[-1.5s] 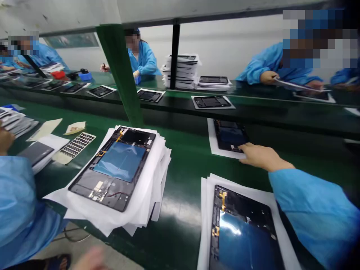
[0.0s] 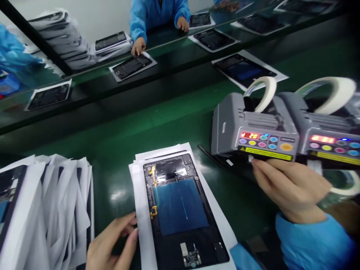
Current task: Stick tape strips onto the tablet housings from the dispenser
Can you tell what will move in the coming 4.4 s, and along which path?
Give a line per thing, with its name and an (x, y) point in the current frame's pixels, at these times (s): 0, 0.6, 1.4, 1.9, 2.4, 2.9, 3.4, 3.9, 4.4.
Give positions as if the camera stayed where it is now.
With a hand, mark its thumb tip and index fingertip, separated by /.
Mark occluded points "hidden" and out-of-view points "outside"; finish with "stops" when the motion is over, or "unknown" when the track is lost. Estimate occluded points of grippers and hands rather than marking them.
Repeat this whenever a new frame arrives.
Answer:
small white tape strip: (251, 158) (219, 168) (201, 178) (200, 178) (207, 182) (185, 178) (166, 174) (150, 171) (150, 171)
left hand: (135, 233)/(135, 218) (193, 173)/(193, 175) (191, 172)/(192, 178) (191, 174)/(193, 180) (193, 187)/(192, 191) (157, 190)/(154, 177) (154, 189)/(155, 178) stops
right hand: (254, 165)/(256, 167) (223, 170)/(215, 164) (203, 176)/(196, 170) (204, 175)/(194, 167) (209, 178)/(199, 171) (161, 171)/(159, 168) (156, 169)/(154, 167) (156, 169)/(155, 168) (156, 171)/(156, 172)

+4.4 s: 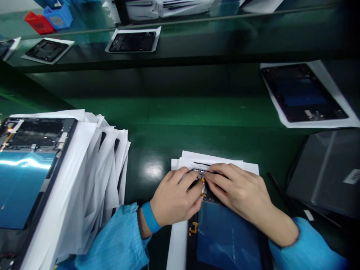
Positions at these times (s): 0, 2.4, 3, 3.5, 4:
thin black tweezers: (277, 189) (277, 189) (327, 216) (248, 171) (245, 175)
left hand: (202, 196)/(204, 183) (201, 188)/(206, 182) (201, 186)/(208, 180) (202, 188)/(206, 181) (202, 189)/(206, 181)
right hand: (210, 177)/(207, 176) (280, 218)/(283, 200) (288, 214)/(281, 210) (234, 171)/(231, 169) (230, 174)/(227, 171)

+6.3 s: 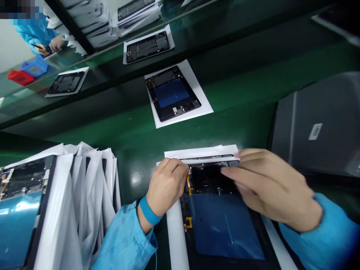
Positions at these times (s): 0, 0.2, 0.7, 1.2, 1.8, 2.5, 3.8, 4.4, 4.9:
black tablet housing with blue panel: (172, 93) (172, 93) (172, 93) (172, 93) (172, 93) (172, 93) (172, 93) (172, 93) (108, 118)
left hand: (187, 170)/(189, 171) (188, 170)/(188, 171) (187, 172)/(189, 171) (186, 175)/(189, 173) (190, 185)/(193, 184) (237, 163)/(240, 168) (160, 174)/(157, 161) (170, 177)/(172, 180) (128, 137)/(122, 133)
right hand: (224, 175)/(212, 174) (197, 167)/(197, 168) (193, 168)/(192, 169) (203, 176)/(196, 174) (202, 178)/(193, 174) (268, 210)/(254, 202) (275, 212)/(257, 202) (272, 224)/(253, 213) unknown

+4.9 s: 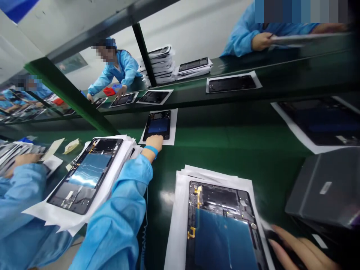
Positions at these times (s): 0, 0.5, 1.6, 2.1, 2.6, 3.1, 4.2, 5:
black tablet housing with blue panel: (222, 236) (222, 236) (246, 258) (230, 242) (227, 243) (231, 250) stops
black tablet housing with blue panel: (158, 125) (155, 124) (168, 154) stops
small white tape strip: hidden hidden hidden hidden outside (247, 236) (202, 181) (200, 182)
left hand: (165, 142)/(161, 138) (164, 140)/(162, 137) (198, 216)/(198, 218) (203, 219)/(197, 214) (202, 220)/(197, 216) (215, 221)/(214, 206) (211, 219)/(207, 195) (210, 215)/(205, 196)

